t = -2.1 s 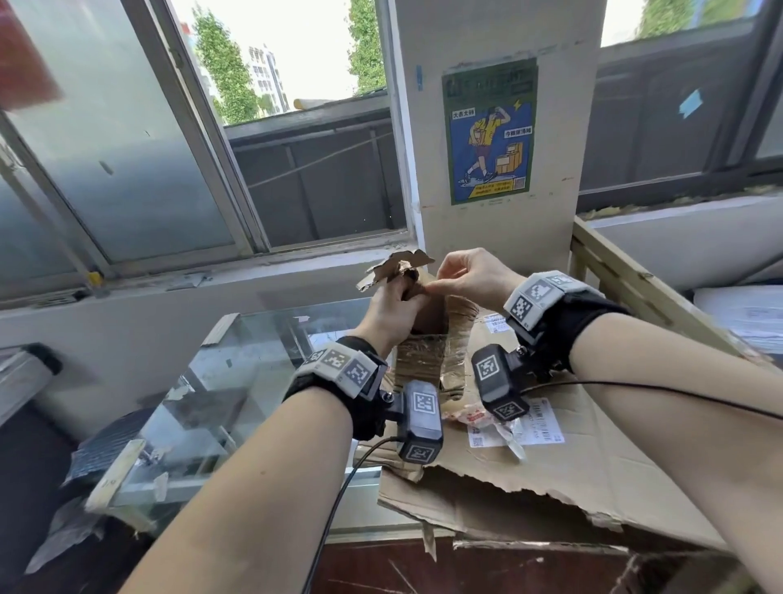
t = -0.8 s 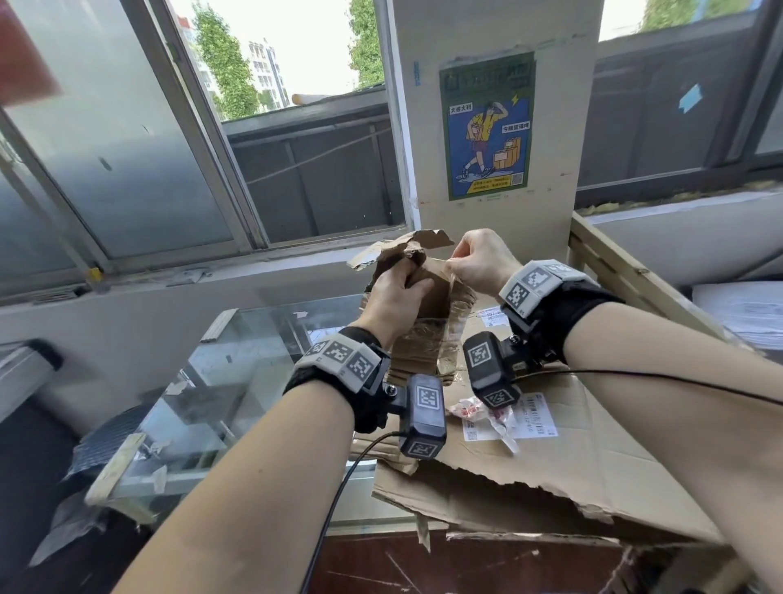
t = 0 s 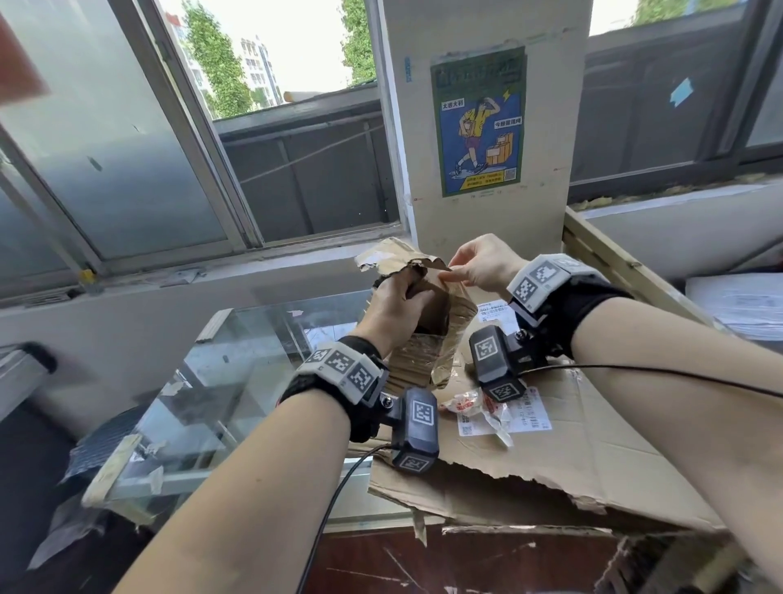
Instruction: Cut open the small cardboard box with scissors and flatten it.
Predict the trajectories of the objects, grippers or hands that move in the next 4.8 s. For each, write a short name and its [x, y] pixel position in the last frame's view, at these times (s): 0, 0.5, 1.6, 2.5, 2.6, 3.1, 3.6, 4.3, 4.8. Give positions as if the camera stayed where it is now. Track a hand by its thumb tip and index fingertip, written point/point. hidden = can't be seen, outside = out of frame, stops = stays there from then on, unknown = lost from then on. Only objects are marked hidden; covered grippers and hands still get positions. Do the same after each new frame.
small taped cardboard box: [423, 306] [419, 297] [409, 300] [413, 306] [413, 306] [415, 309] [425, 321] [432, 336] [443, 340]
left hand: [433, 288]/[428, 276] [432, 276]/[428, 258] [400, 284]/[357, 273] [422, 317]/[367, 270] [420, 316]/[367, 271] [414, 325]/[380, 265] [430, 313]/[385, 275] [440, 330]/[405, 288] [442, 337]/[417, 293]
right hand: [434, 277]/[446, 276] [440, 257]/[454, 252] [423, 271]/[428, 277] [445, 297]/[425, 306] [443, 303]/[424, 310] [441, 325]/[432, 320] [450, 322]/[432, 316] [426, 330]/[438, 324] [451, 333]/[465, 335]

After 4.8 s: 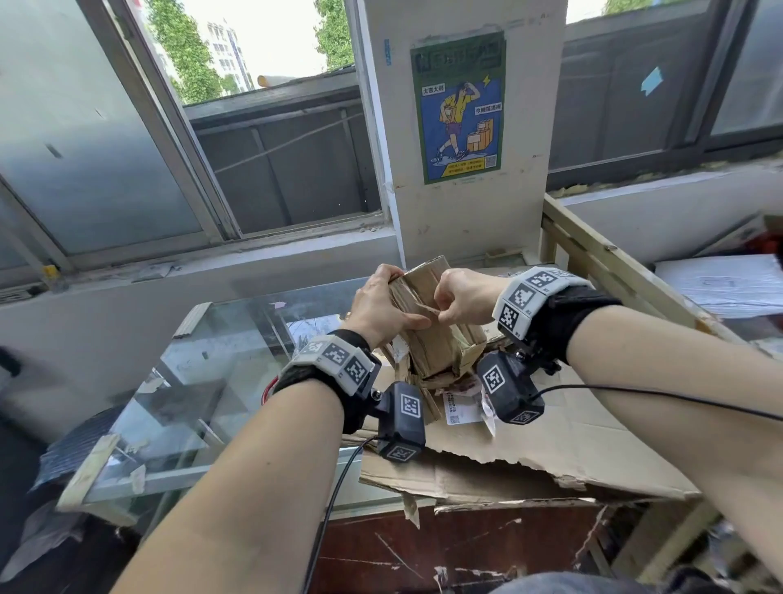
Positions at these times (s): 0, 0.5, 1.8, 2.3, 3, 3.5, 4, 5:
small taped cardboard box: [431, 323] [438, 328] [444, 335] [453, 333] [442, 328] [437, 316] [413, 272] [389, 260]
left hand: [430, 321]/[404, 278] [428, 327]/[408, 281] [435, 323]/[413, 282] [442, 317]/[422, 279] [430, 320]/[412, 280] [433, 302]/[412, 265] [422, 280]/[393, 240] [423, 279]/[350, 271]
right hand: [439, 317]/[453, 317] [452, 317]/[461, 322] [438, 310]/[440, 303] [458, 306]/[461, 304] [443, 304]/[454, 307] [433, 272]/[449, 282] [425, 239]/[421, 251] [416, 261]/[419, 257]

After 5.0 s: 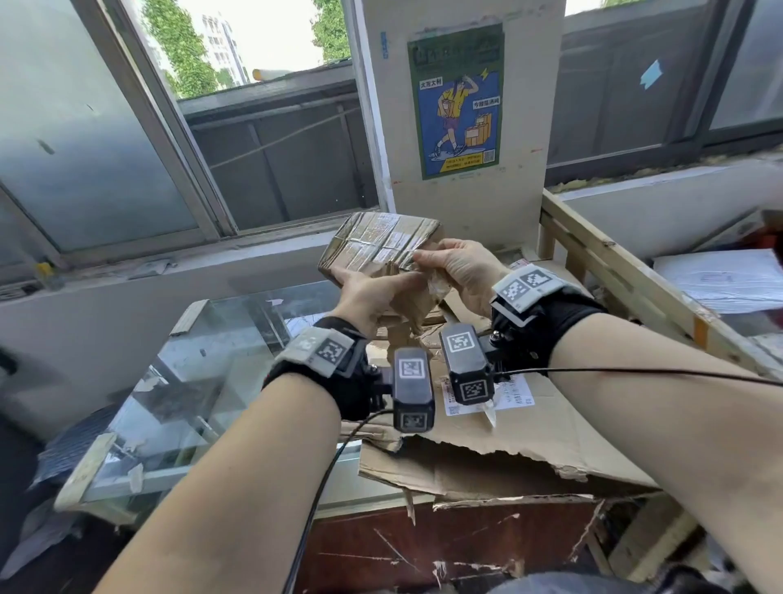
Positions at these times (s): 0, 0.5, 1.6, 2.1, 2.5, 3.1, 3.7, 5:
small taped cardboard box: [387, 257] [388, 259] [393, 270] [374, 270] [360, 240] [354, 229] [347, 227] [372, 232]
left hand: [421, 277]/[347, 269] [395, 282]/[367, 276] [398, 291]/[381, 287] [405, 280]/[397, 296] [406, 275]/[389, 282] [403, 272]/[386, 275] [398, 270]/[378, 277] [409, 271]/[385, 284]
right hand: [414, 259]/[417, 254] [408, 263]/[403, 263] [414, 281]/[433, 277] [412, 276]/[426, 269] [410, 276]/[420, 270] [410, 255]/[421, 254] [405, 275]/[408, 266] [426, 266]/[425, 261]

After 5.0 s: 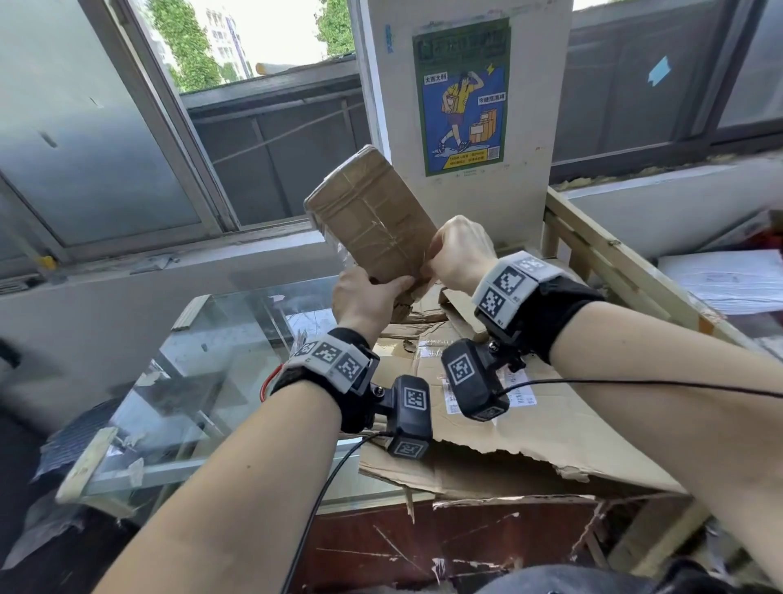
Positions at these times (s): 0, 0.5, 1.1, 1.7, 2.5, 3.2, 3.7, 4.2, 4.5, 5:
small taped cardboard box: [374, 228] [380, 237] [392, 249] [387, 246] [379, 222] [391, 259] [380, 257] [389, 249] [403, 293] [408, 340]
left hand: [412, 268]/[387, 281] [404, 285]/[404, 285] [413, 294]/[410, 297] [416, 293]/[408, 293] [404, 269]/[395, 281] [402, 282]/[400, 290] [400, 254]/[405, 280] [410, 260]/[396, 306] [403, 249]/[382, 234] [414, 307]/[409, 301]
right hand: [428, 263]/[428, 258] [429, 281]/[438, 271] [432, 276]/[446, 277] [433, 279]/[438, 276] [431, 265]/[426, 266] [424, 276]/[436, 279] [423, 277]/[435, 262] [428, 267]/[443, 258] [439, 261]/[431, 273] [427, 316]/[421, 316]

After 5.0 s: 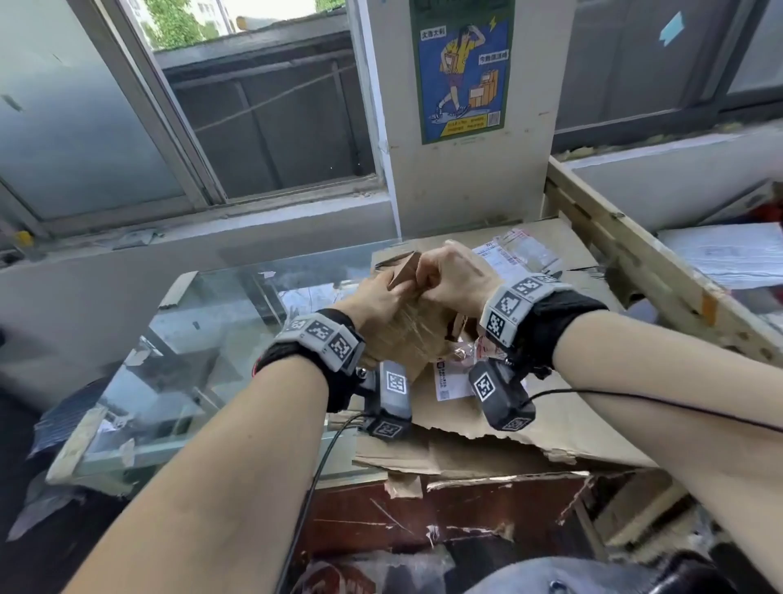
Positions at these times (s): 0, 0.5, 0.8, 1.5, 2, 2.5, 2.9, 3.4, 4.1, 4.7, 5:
small taped cardboard box: [404, 318] [414, 323] [425, 327] [412, 324] [395, 326] [390, 324] [393, 325] [396, 346] [391, 353] [391, 347] [385, 331]
left hand: [410, 284]/[405, 278] [436, 295]/[420, 293] [445, 298]/[421, 291] [431, 335]/[417, 285] [416, 315]/[396, 287] [417, 317]/[393, 285] [411, 319]/[383, 306] [417, 332]/[397, 315] [406, 340]/[394, 324] [414, 332]/[402, 311] [400, 315]/[382, 281]
right hand: [424, 294]/[418, 293] [452, 321]/[447, 322] [466, 316]/[457, 320] [449, 334]/[444, 328] [428, 329]/[418, 328] [426, 315]/[415, 326] [419, 306]/[420, 312] [413, 302]/[424, 311] [402, 325]/[399, 317] [407, 317]/[407, 307] [394, 296]/[398, 284]

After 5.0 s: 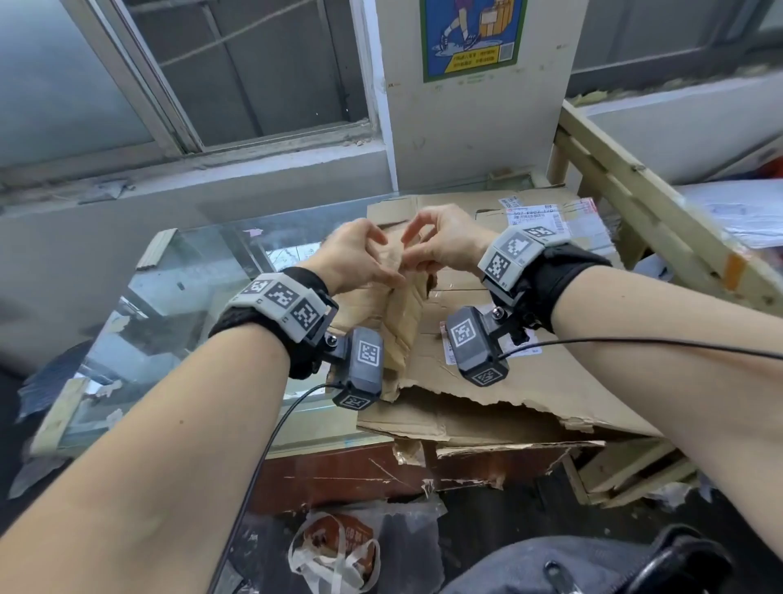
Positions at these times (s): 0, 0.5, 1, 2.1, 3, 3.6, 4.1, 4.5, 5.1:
small taped cardboard box: [389, 296] [188, 259] [125, 315] [209, 310] [308, 273] [325, 281] [325, 290] [248, 301] [190, 336]
red and yellow scissors: [275, 315] [275, 315] [258, 316] [285, 244] [401, 247] [396, 249] [384, 240] [349, 277] [296, 337]
left hand: [406, 280]/[385, 241] [207, 239]/[191, 249] [155, 306]/[116, 276] [244, 298]/[206, 273] [318, 241]/[265, 220] [338, 247]/[285, 215] [293, 233]/[271, 212] [189, 244]/[166, 210] [119, 280]/[109, 232]
right hand: [399, 258]/[404, 244] [297, 298]/[309, 296] [249, 337]/[262, 337] [277, 277]/[277, 267] [361, 221]/[390, 305] [363, 222]/[394, 285] [350, 258]/[387, 276] [353, 284]/[364, 291] [292, 326]/[297, 325]

